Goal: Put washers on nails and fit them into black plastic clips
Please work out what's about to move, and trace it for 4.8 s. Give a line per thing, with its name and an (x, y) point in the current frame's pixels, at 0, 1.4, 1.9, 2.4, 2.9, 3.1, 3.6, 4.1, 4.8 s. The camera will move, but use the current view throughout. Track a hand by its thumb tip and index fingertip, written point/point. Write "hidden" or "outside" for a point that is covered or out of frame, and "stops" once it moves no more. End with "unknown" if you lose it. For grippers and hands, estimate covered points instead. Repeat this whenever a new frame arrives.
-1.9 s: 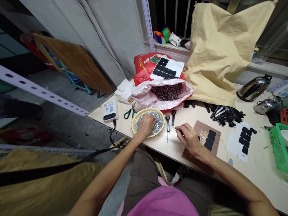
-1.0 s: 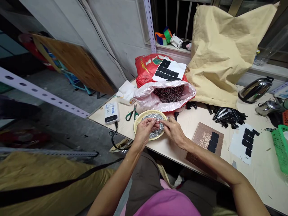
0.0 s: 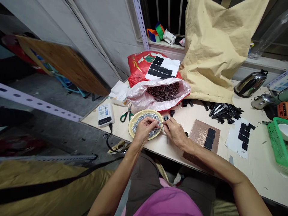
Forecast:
black plastic clip: (185, 134) (209, 137) hidden hidden hidden hidden hidden hidden hidden
long metal nail: (161, 123) (182, 128) (190, 129) (191, 131) stops
left hand: (159, 120)/(155, 121) (181, 126)/(176, 125) (189, 124)/(185, 125) (190, 130)/(190, 130) (189, 124)/(186, 125) (189, 123)/(186, 124) (189, 124)/(186, 125) stops
right hand: (162, 125)/(160, 124) (185, 128)/(182, 130) (188, 130)/(186, 132) (191, 131)/(188, 132) (191, 130)/(188, 131) (191, 129)/(189, 131) (192, 131)/(189, 133) (193, 131)/(191, 132) (192, 131)/(190, 130)

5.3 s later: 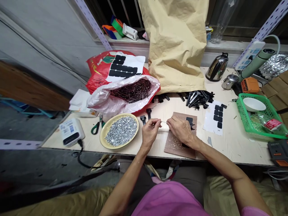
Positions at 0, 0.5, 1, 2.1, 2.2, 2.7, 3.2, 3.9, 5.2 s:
black plastic clip: (191, 126) (194, 128) (196, 130) (188, 139) (188, 139) (188, 139) (210, 134) (213, 141) (206, 143)
long metal nail: (164, 122) (167, 121) (171, 124) (194, 155) (194, 155) (204, 159) (208, 161) (227, 149) (216, 139)
left hand: (161, 121)/(160, 121) (156, 117)/(160, 116) (147, 116)/(161, 114) (170, 122)/(167, 124) (171, 122)/(168, 124) (195, 158)/(202, 160) (201, 155)/(203, 160) (204, 138)/(211, 138) (200, 143)/(202, 147)
right hand: (167, 123)/(167, 125) (170, 121)/(170, 125) (173, 124)/(172, 126) (178, 117)/(177, 120) (179, 116)/(179, 118) (182, 112)/(182, 113) (205, 133)/(208, 125) (233, 145)/(236, 142) (213, 138)/(211, 137)

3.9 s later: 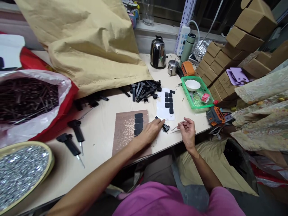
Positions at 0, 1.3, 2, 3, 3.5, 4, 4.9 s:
black plastic clip: (163, 125) (139, 136) (89, 126) (62, 124) (69, 123) (106, 127) (106, 127)
long metal nail: (176, 128) (147, 128) (138, 118) (109, 115) (103, 121) (97, 126) (104, 126)
left hand: (158, 126)/(165, 123) (143, 135)/(146, 138) (119, 123)/(123, 121) (101, 120)/(104, 121) (101, 125)/(105, 120) (97, 124)/(103, 125) (96, 125)/(99, 123)
right hand: (180, 123)/(183, 119) (146, 127)/(145, 126) (140, 115)/(135, 112) (119, 113)/(107, 112) (97, 122)/(101, 117) (120, 126)/(125, 122) (116, 125)/(117, 124)

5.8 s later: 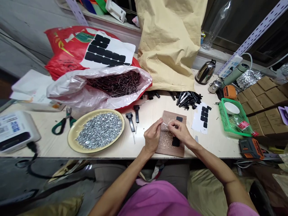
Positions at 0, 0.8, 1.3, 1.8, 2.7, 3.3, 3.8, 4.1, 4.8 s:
black plastic clip: (175, 127) (178, 126) (187, 135) (187, 132) (150, 132) (159, 128) (179, 125) (180, 126) hidden
long metal nail: (165, 124) (170, 121) (167, 124) (167, 121) (136, 129) (148, 124) (152, 124) stops
left hand: (161, 124)/(162, 121) (161, 117)/(160, 116) (159, 147)/(160, 135) (100, 129)/(99, 126) (127, 124)/(128, 125) (144, 122)/(143, 122) (151, 122)/(148, 124) stops
right hand: (168, 126)/(167, 130) (174, 124)/(171, 124) (172, 124)/(169, 126) (173, 123)/(171, 125) (144, 130)/(139, 132) (154, 125)/(152, 127) (158, 122)/(158, 125) (156, 123)/(157, 124) (153, 123)/(154, 124)

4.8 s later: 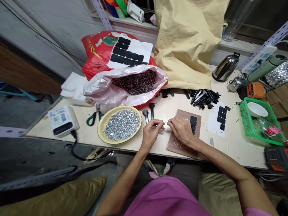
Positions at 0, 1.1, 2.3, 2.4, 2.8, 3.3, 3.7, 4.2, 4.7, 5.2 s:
black plastic clip: hidden hidden (217, 133) (219, 132) (218, 134) (217, 131) (214, 134) (214, 138) (219, 138) (217, 138)
long metal nail: (166, 123) (181, 124) (194, 129) (196, 126) (195, 129) (194, 126) (191, 132) (191, 138) (198, 133) (190, 132)
left hand: (165, 122)/(163, 123) (179, 121)/(177, 123) (183, 133)/(184, 124) stops
right hand: (167, 122)/(168, 123) (186, 125)/(183, 126) (201, 128)/(199, 130) (203, 127)/(201, 129) (201, 130)/(199, 131) (201, 125)/(200, 127) (198, 132)/(197, 135) (197, 138)/(197, 141) (203, 134)/(199, 135) (195, 134)/(192, 135)

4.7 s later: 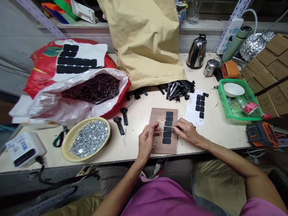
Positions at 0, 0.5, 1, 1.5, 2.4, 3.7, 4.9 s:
black plastic clip: (192, 127) (189, 127) (168, 127) (149, 136) hidden hidden (64, 188)
long metal nail: (170, 127) (162, 128) (156, 129) (139, 118) (139, 123) (127, 125) (67, 148)
left hand: (151, 125)/(158, 123) (158, 125)/(156, 129) (151, 124)/(149, 128) (138, 119)/(144, 118) (137, 126)/(143, 125) (125, 128)/(130, 128) (55, 150)/(85, 141)
right hand: (174, 126)/(172, 129) (166, 129)/(165, 130) (158, 127)/(161, 131) (143, 122)/(145, 127) (136, 118)/(138, 123) (142, 115)/(140, 119) (93, 128)/(90, 131)

